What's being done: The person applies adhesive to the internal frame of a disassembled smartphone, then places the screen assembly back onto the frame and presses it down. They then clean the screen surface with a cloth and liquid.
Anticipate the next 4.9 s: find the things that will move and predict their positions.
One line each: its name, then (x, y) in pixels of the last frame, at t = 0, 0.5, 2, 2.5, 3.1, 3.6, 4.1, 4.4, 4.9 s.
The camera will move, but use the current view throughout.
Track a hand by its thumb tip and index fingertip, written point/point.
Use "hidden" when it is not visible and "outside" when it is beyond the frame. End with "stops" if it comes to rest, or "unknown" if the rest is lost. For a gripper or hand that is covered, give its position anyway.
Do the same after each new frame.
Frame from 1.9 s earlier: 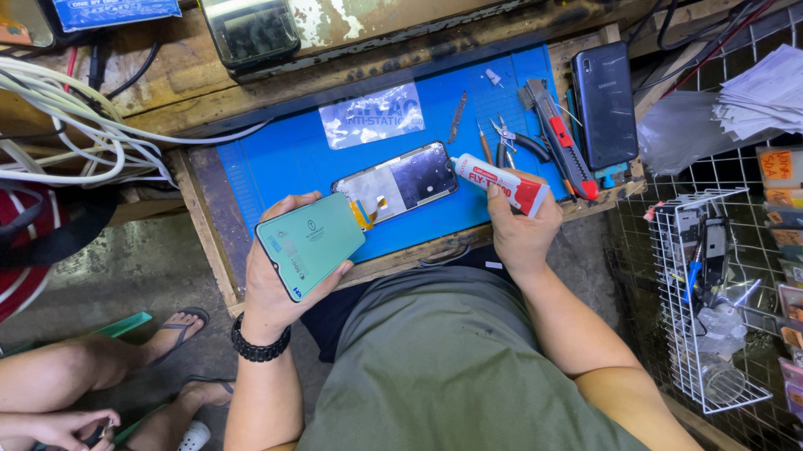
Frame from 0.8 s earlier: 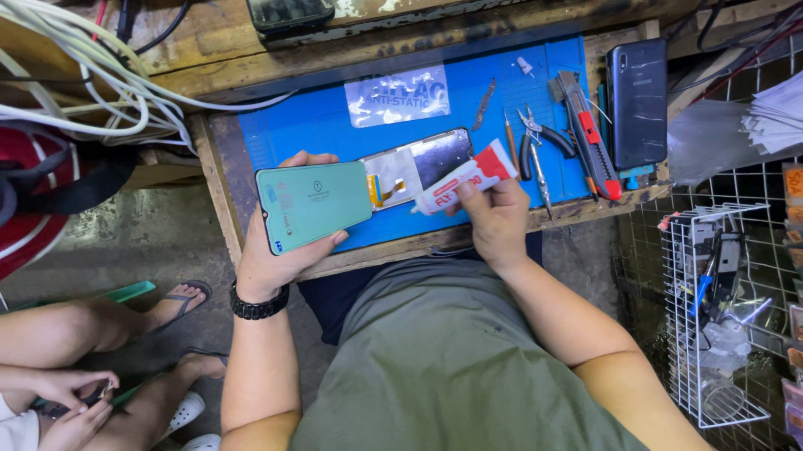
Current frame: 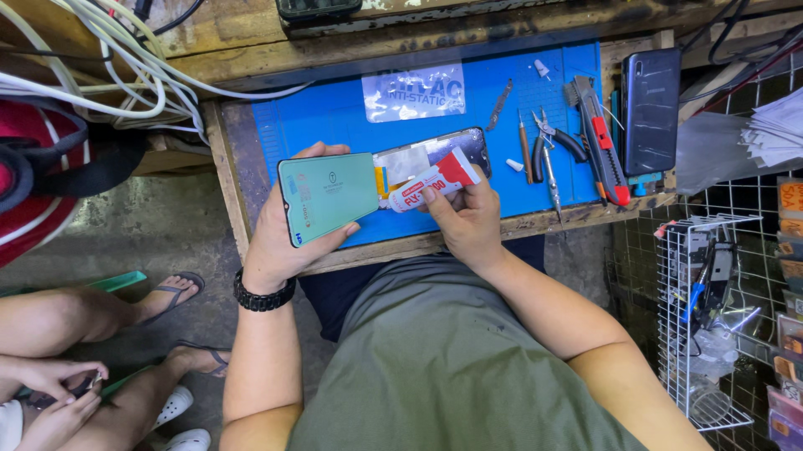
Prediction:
red and white adhesive tube: (434, 183) (437, 181) (453, 179) (461, 177) (469, 176) (470, 175) (477, 175) stops
right hand: (430, 191)/(436, 173) (433, 190)/(438, 171) (449, 187)/(457, 171) (456, 185)/(464, 168) (463, 183)/(470, 168) (464, 182)/(471, 169) (471, 182)/(479, 170) (468, 181)/(477, 170) (475, 183)/(484, 170)

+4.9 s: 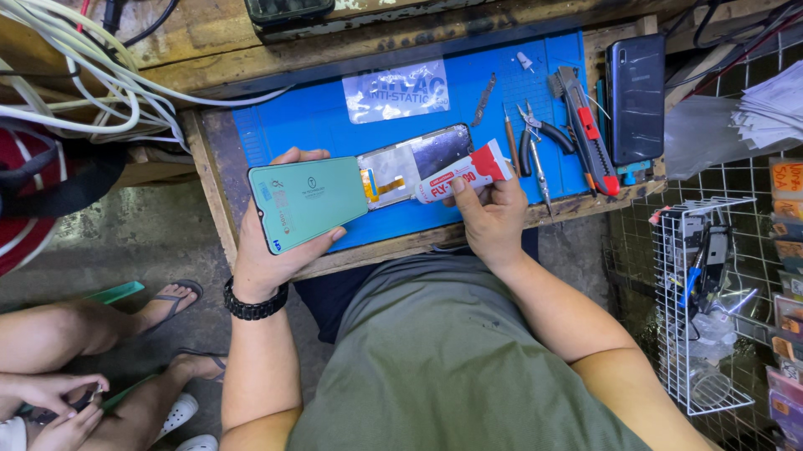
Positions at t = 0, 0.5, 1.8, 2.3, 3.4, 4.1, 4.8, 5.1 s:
red and white adhesive tube: (464, 173) (463, 174) (480, 170) (488, 167) (494, 165) (506, 164) (517, 161) (524, 160)
right hand: (457, 182)/(466, 169) (458, 182)/(467, 168) (476, 176)/(482, 163) (485, 172)/(493, 161) (489, 171)/(499, 159) (503, 168)/(511, 157) (515, 166)/(524, 155) (521, 163)/(530, 152)

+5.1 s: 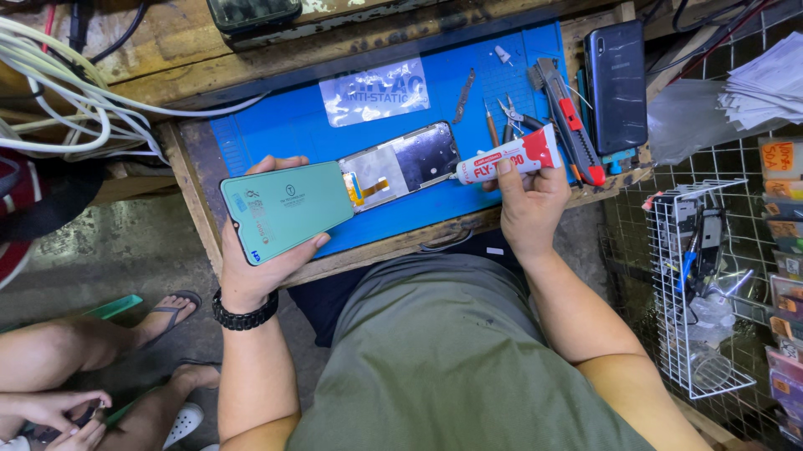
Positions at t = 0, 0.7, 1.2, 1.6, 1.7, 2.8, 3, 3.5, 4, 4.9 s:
red and white adhesive tube: (507, 157) (509, 157) (518, 155) (523, 154) (524, 154) (527, 151) (527, 150) (529, 150) (525, 146) (529, 139)
right hand: (504, 160)/(513, 148) (507, 159)/(517, 147) (516, 157)/(525, 146) (522, 157)/(533, 145) (523, 156)/(534, 144) (526, 154)/(539, 140) (525, 152)/(539, 139) (529, 150)/(541, 137) (524, 148)/(538, 133) (527, 141)/(541, 127)

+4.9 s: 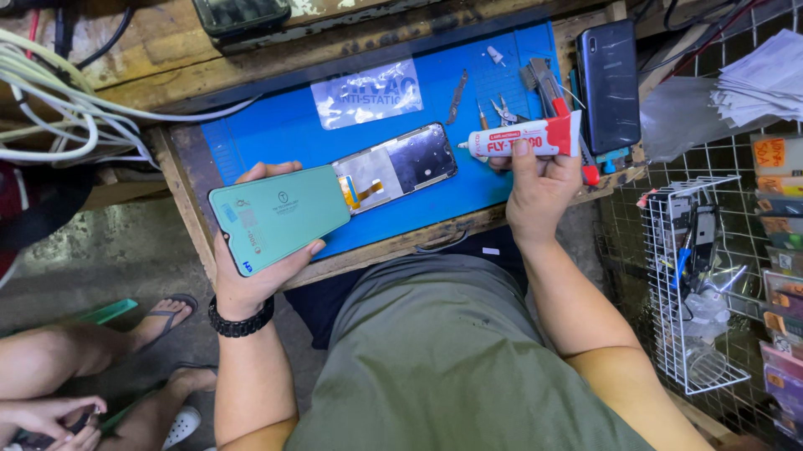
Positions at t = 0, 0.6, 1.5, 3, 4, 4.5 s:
phone screen assembly with green backing: (279, 215) (295, 217) (306, 217) (445, 147) (446, 153) (442, 173)
red and white adhesive tube: (523, 139) (538, 147) (518, 140) (510, 144) (501, 121) (501, 121)
left hand: (325, 247)/(267, 167) (337, 247)/(282, 167) (346, 245)/(297, 167) (437, 197)/(407, 100) (438, 200)/(401, 96) (441, 220)/(427, 122)
right hand: (521, 141)/(535, 127) (553, 145)/(547, 138) (517, 143)/(529, 131) (512, 141)/(522, 119) (496, 195)/(495, 149) (475, 201)/(438, 151)

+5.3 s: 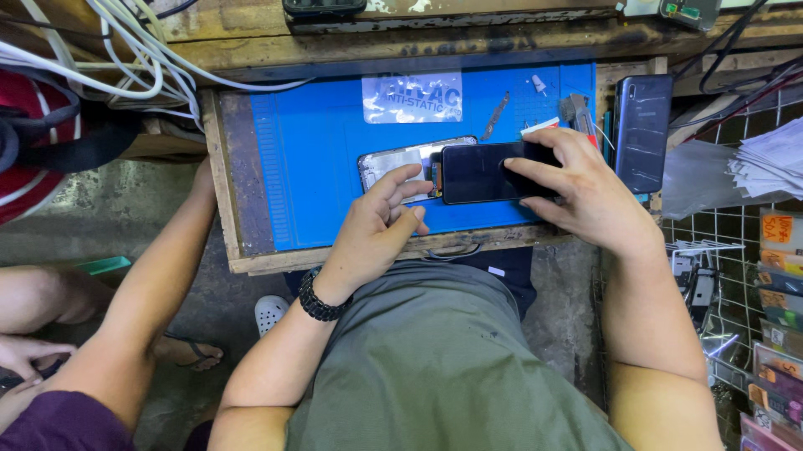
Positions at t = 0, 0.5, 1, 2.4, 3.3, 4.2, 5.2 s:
phone screen assembly with green backing: (498, 173) (492, 183) (392, 175) (364, 199) (375, 203) (379, 206) (386, 216)
thin wooden-handled pick tool: (550, 142) (550, 142) (550, 142) (550, 142) (525, 129) hidden hidden
left hand: (419, 212)/(418, 169) (459, 233)/(466, 147) (409, 222)/(396, 138) (404, 226)/(374, 147) (409, 233)/(379, 148) (407, 237)/(382, 152) (403, 241)/(386, 160)
right hand: (527, 205)/(510, 164) (515, 222)/(498, 158) (516, 207)/(565, 94) (529, 165)/(535, 144) (519, 147)/(525, 128) (433, 163)/(408, 153) (419, 164)/(398, 161)

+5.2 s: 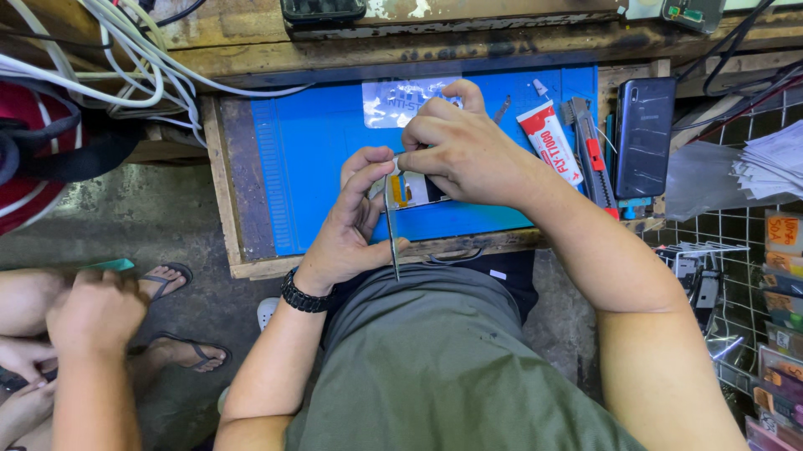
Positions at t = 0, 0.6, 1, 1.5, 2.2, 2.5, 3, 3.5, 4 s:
phone screen assembly with green backing: (391, 223) (395, 228) (396, 229) (398, 228) (395, 224) (397, 217) (378, 196) (419, 185) (427, 188)
left hand: (408, 248)/(391, 167) (408, 248)/(394, 171) (410, 250)/(394, 171) (412, 250)/(396, 171) (411, 246)/(392, 167) (399, 242)/(384, 164) (387, 231)/(370, 149) (413, 227)/(404, 147) (434, 227)/(425, 150)
right hand: (424, 171)/(404, 168) (419, 175)/(403, 170) (410, 190)/(403, 172) (409, 188)/(409, 173) (431, 219)/(435, 208) (486, 209)/(492, 200) (499, 215)/(498, 205) (480, 257)/(464, 230) (464, 211)/(436, 179)

